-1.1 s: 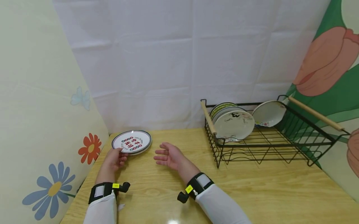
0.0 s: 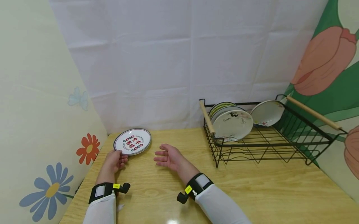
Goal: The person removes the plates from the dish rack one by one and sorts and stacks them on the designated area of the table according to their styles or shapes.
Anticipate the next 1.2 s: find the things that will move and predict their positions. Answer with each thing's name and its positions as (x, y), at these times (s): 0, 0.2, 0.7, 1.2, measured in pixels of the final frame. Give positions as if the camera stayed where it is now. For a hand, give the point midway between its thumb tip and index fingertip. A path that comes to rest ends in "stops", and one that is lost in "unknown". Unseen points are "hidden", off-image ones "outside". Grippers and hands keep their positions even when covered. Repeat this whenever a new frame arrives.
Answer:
left hand: (127, 151) (121, 148) (119, 134) (148, 128)
right hand: (168, 146) (169, 144) (176, 118) (211, 91)

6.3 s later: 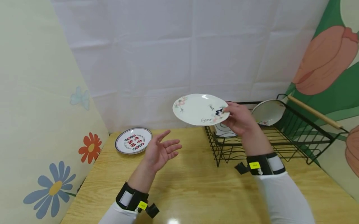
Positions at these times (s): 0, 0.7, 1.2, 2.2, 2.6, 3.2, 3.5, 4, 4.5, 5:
white floral plate with cartoon figure: (201, 110) (180, 125) (176, 127) (175, 128) (175, 128) (170, 121) (160, 118) (149, 119) (142, 123) (136, 131)
left hand: (175, 132) (163, 126) (161, 127) (159, 130) (159, 129) (156, 126) (150, 125) (142, 127) (135, 132) (131, 140)
right hand: (228, 106) (209, 118) (204, 121) (202, 122) (203, 121) (206, 117) (203, 119) (190, 124) (178, 132) (170, 141)

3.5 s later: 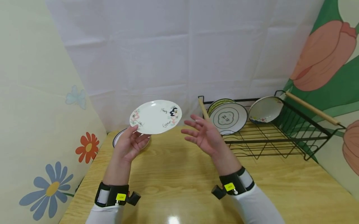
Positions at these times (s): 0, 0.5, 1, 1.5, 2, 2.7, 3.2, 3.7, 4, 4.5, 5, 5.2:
white floral plate with cartoon figure: (156, 117) (145, 118) (138, 122) (132, 130) (133, 133) (132, 135) (131, 137) (131, 137) (132, 137) (135, 137) stops
left hand: (147, 123) (140, 126) (133, 131) (128, 139) (128, 142) (127, 142) (127, 144) (127, 146) (126, 147) (120, 142) (132, 124) (140, 122)
right hand: (200, 117) (187, 122) (176, 130) (168, 139) (167, 142) (166, 144) (165, 144) (165, 145) (165, 146) (167, 140) (174, 115) (183, 105)

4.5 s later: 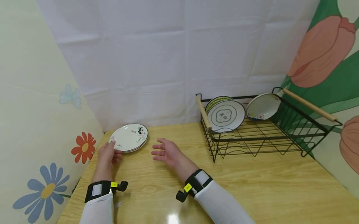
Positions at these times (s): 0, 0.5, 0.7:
left hand: (117, 142) (128, 123) (137, 121)
right hand: (165, 139) (172, 114) (181, 104)

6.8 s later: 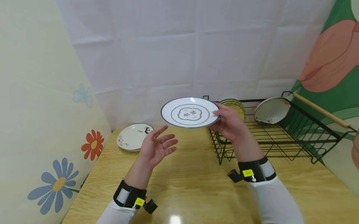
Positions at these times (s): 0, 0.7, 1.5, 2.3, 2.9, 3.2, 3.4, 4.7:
blue-rimmed plate with clover emblem: (190, 113) (179, 126) (177, 126) (149, 118) (139, 127) (137, 130) (137, 131) (135, 135)
left hand: (171, 128) (162, 123) (162, 125) (142, 124) (134, 135) (133, 138) (133, 138) (127, 142)
right hand: (218, 107) (206, 118) (205, 117) (200, 123) (187, 137) (184, 143) (183, 144) (181, 146)

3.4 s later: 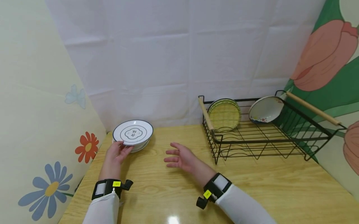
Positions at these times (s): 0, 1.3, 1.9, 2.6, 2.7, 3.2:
left hand: (129, 140) (123, 143) (121, 145) (118, 134) (120, 131) (140, 123)
right hand: (179, 144) (177, 146) (177, 147) (178, 138) (179, 135) (194, 103)

